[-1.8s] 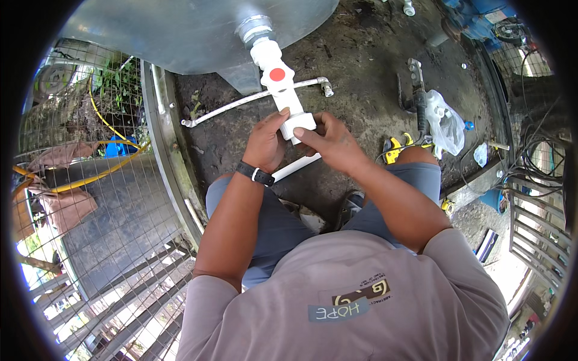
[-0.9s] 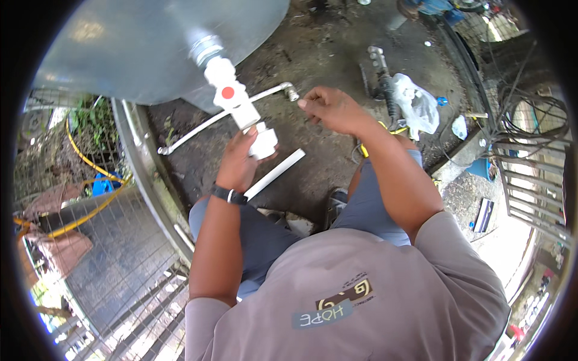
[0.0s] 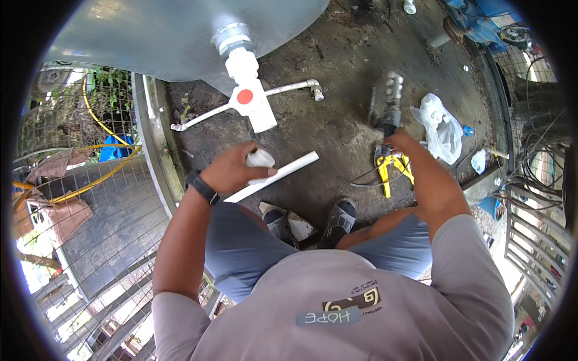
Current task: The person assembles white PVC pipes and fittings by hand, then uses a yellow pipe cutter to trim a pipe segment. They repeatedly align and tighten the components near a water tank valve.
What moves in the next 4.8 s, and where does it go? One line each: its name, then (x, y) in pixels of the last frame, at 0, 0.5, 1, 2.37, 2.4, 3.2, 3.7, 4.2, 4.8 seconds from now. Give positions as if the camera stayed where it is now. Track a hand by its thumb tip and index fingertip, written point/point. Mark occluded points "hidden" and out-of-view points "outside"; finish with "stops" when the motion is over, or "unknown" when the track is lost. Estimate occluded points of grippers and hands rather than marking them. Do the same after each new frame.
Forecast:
white union pipe fitting: (261, 162) (262, 144) (251, 149) (253, 170) (253, 169) (354, 104) (340, 124) (333, 129) (334, 128)
straight white plastic pipe: (262, 183) (262, 183) (262, 183) (277, 150) (277, 149) (263, 151) (276, 162) (281, 160) (284, 161)
grey pipe fusion welding tool: (391, 115) (347, 169) (342, 173) stops
left hand: (276, 171)/(265, 160) (273, 151)/(262, 142) (262, 154)/(248, 149) (260, 161)/(263, 156) (260, 159)/(263, 155) (264, 159)/(258, 153) (278, 167)/(268, 165) (282, 164)/(274, 162) (284, 167)/(278, 163)
right hand: (385, 142)/(391, 141) (361, 201)/(364, 187) (312, 195)/(315, 188) (250, 192)/(262, 157) (250, 189)/(262, 154) (349, 104)/(355, 91) (338, 119)/(344, 115) (333, 125)/(337, 119) (335, 126)/(336, 124)

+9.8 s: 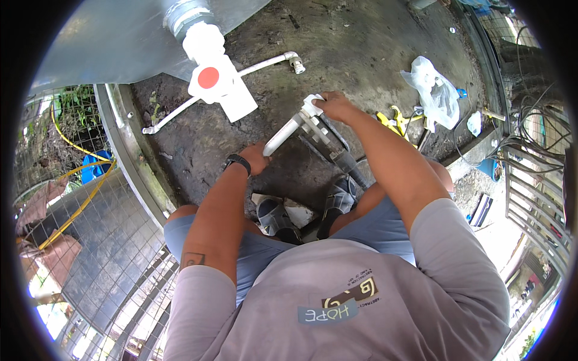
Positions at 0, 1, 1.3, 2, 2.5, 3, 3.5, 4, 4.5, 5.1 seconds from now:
straight white plastic pipe: (273, 144) (273, 143) (275, 142) (278, 142) (279, 140) (281, 138) (273, 147) (275, 143) (282, 143) (289, 135)
left hand: (270, 157)/(263, 145) (269, 155)/(265, 150) (270, 156)/(263, 150) (277, 149)/(272, 144) (276, 148)/(272, 143) (279, 150)/(273, 142) (275, 156)/(265, 153) (273, 155)/(266, 152) (284, 153)/(274, 147) (293, 151)/(285, 153)

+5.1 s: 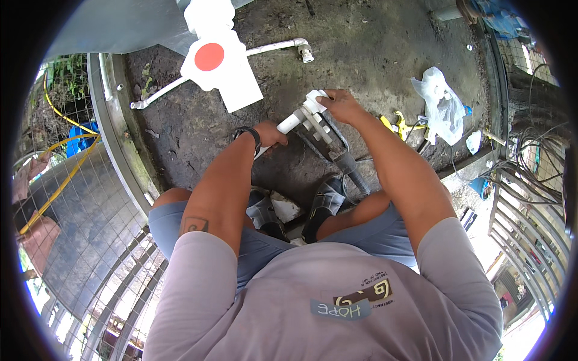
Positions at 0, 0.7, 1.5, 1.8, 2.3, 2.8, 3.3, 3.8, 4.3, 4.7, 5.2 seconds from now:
left hand: (286, 144)/(277, 145) (284, 137)/(276, 134) (290, 142)/(281, 144) (288, 137)/(279, 135) (288, 137)/(280, 132) (294, 140)/(282, 143) (292, 137)/(283, 132) (293, 137)/(286, 132) (291, 143)/(280, 145) (290, 139)/(281, 135) (292, 141)/(285, 138)

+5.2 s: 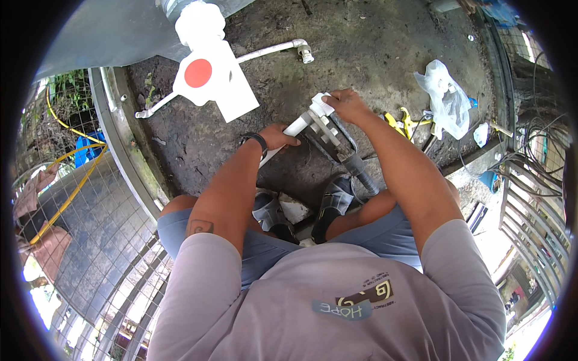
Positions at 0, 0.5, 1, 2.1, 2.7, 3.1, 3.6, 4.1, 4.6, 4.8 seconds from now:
left hand: (298, 142)/(290, 139) (298, 143)/(288, 143) (297, 137)/(287, 133) (295, 141)/(287, 137) (300, 142)/(291, 143) (297, 139)/(288, 134) (303, 135)/(291, 132) (303, 127)/(291, 129) stops

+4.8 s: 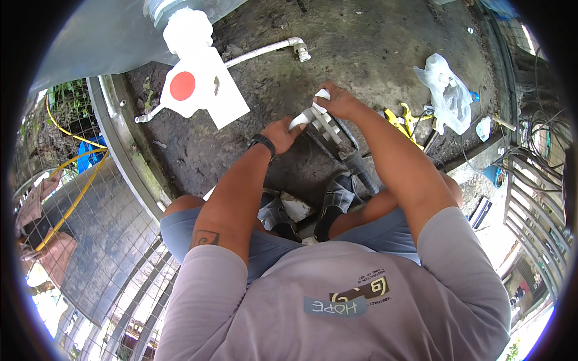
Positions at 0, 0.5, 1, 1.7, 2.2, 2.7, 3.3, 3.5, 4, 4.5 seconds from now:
white union pipe fitting: (321, 99) (331, 101) (363, 175) hidden hidden hidden (356, 135) (349, 126) (321, 160) (302, 174)
straight white plastic pipe: (297, 121) (298, 122) (296, 124) (300, 120) (296, 127) (285, 140) (183, 164) (255, 160) (243, 189) (255, 201)
grey pipe fusion welding tool: (346, 152) (346, 152) (346, 152) (346, 153) (346, 153) (347, 153) (351, 170) (351, 170) (351, 170) hidden
left hand: (303, 126)/(292, 126) (302, 129)/(291, 125) (300, 134)/(290, 132) (300, 131)/(289, 126) (304, 137)/(293, 137) (299, 132)/(289, 139) (281, 153)/(268, 139) (270, 176)/(254, 149) (262, 207)/(236, 181) (265, 217)/(243, 196)
right hand: (314, 99)/(322, 90) (328, 90)/(334, 86) (357, 176)/(368, 162) (338, 185)/(362, 163) (338, 183)/(359, 168) (337, 180)/(353, 170) (349, 131)/(350, 110) (357, 107)/(337, 94) (320, 147)/(305, 124) (295, 151)/(294, 146)

